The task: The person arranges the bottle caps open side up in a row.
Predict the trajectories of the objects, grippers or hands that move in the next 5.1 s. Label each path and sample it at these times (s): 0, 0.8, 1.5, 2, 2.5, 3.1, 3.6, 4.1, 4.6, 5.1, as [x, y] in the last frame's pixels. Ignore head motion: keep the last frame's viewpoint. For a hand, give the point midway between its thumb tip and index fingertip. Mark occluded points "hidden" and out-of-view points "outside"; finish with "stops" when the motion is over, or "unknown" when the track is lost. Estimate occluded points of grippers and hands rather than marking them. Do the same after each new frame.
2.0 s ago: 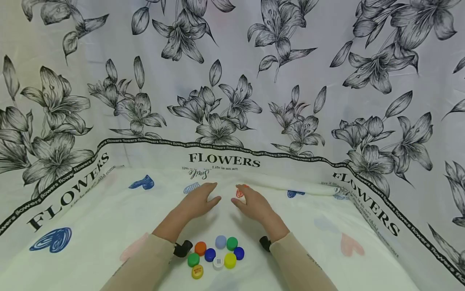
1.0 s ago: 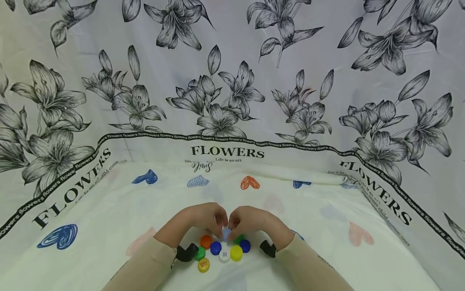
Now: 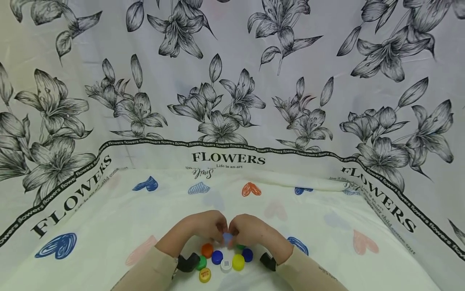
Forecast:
light blue bottle cap: [227, 238] [230, 218] [231, 211] [231, 210] [232, 208] [232, 211] stops
left hand: [218, 241] [224, 222] [222, 210] [223, 209] [223, 210] [224, 215] [224, 215] [225, 216] [234, 232] [233, 243]
right hand: [224, 245] [226, 221] [230, 211] [229, 212] [229, 213] [229, 217] [231, 218] [235, 220] [239, 235] [242, 244]

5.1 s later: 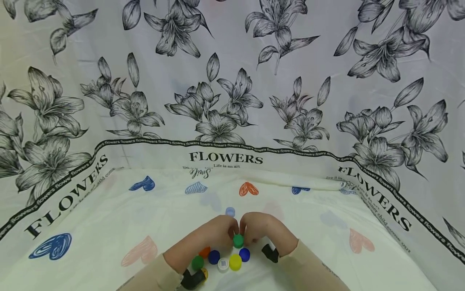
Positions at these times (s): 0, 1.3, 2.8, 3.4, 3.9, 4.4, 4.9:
green bottle cap: [238, 241] [240, 237] [240, 214] stops
left hand: [230, 243] [232, 240] [232, 217] stops
right hand: [239, 243] [238, 243] [238, 216] [239, 209] [242, 210] stops

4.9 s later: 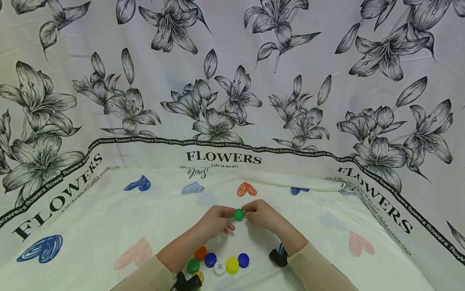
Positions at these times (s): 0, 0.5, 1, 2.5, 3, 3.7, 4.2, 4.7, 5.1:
dark blue bottle cap: [243, 260] [243, 260] [243, 260] [245, 258] [246, 244] [249, 227] [250, 219] [252, 217] [251, 215]
left hand: [229, 220] [229, 220] [231, 217] [239, 262] [240, 247] [242, 228] [242, 225] [242, 225] [243, 229]
right hand: [238, 215] [238, 215] [242, 209] [244, 265] [243, 251] [247, 230] [248, 220] stops

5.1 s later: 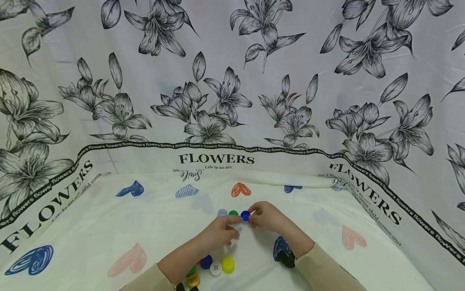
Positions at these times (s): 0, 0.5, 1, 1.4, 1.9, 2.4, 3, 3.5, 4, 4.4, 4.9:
plain yellow bottle cap: [228, 264] [228, 264] [228, 264] [228, 264] [228, 264] [230, 264] [231, 262] [232, 257] [237, 243] [238, 232] [242, 223]
left hand: [237, 229] [237, 233] [237, 235] [237, 235] [227, 249] [224, 269] [224, 266] [224, 260] [229, 248] [231, 231] [234, 223]
right hand: [244, 217] [243, 219] [241, 220] [242, 219] [234, 244] [229, 268] [227, 270] [229, 263] [234, 253] [236, 237] [238, 222]

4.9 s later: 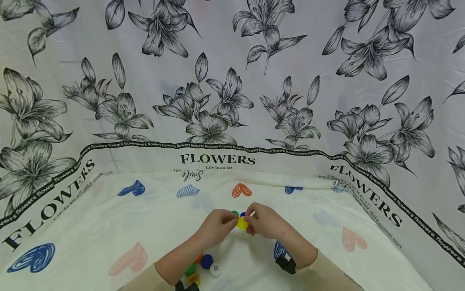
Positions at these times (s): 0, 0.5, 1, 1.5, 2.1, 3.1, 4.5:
plain yellow bottle cap: [243, 223] [249, 217] [253, 217] stops
left hand: [234, 223] [239, 224] [244, 229] [243, 235] [217, 224] [186, 257] [186, 257]
right hand: [239, 222] [246, 219] [251, 222] [254, 220] [251, 217] [194, 259] [191, 260]

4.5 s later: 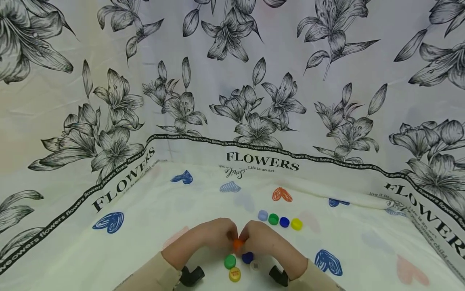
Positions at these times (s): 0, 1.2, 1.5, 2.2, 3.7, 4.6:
orange bottle cap: [238, 244] [240, 235] [241, 234] [245, 224] [249, 211] [249, 211]
left hand: [229, 248] [231, 235] [231, 232] [236, 225] [239, 222] [242, 255]
right hand: [234, 251] [238, 234] [239, 234] [239, 231] [239, 225] [249, 256]

